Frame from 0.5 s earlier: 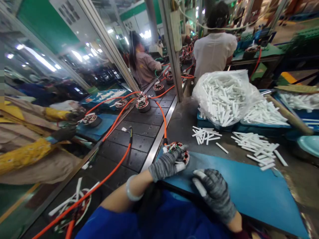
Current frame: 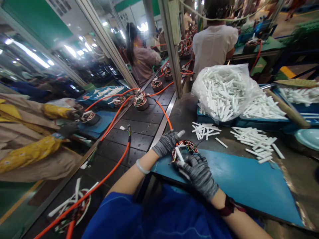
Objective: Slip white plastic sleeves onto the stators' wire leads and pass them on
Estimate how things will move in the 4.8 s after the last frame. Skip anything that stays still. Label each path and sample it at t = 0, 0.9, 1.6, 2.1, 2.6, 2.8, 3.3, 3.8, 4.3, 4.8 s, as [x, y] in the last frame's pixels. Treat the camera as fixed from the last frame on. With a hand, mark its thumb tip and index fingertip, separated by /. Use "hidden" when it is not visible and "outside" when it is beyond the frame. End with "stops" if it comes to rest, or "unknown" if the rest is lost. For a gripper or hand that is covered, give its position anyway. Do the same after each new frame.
copper-wound stator with orange cable: [184, 155] [198, 163] [197, 163] [198, 163] [199, 165] [199, 164] [192, 159] [195, 158] [193, 157] hidden
white plastic sleeve: [221, 143] [221, 143] [221, 143] [221, 143] [221, 143] [221, 143] [221, 141] [228, 169] [214, 166] [209, 162]
left hand: [177, 142]/[184, 133] [202, 161]/[202, 155] [193, 164]/[198, 159] [193, 164]/[201, 154] [206, 165]/[204, 157] [201, 171]/[201, 153] [197, 175]/[190, 155] [189, 171]/[195, 168] [190, 170]/[200, 166] unknown
right hand: [181, 167]/[178, 163] [207, 161]/[204, 157] [198, 162]/[197, 161] [198, 162]/[196, 162] [211, 161]/[210, 158] [212, 167]/[212, 164] [219, 151]/[218, 146] [227, 172]/[225, 168] [215, 165]/[211, 165] [210, 160]/[205, 160]

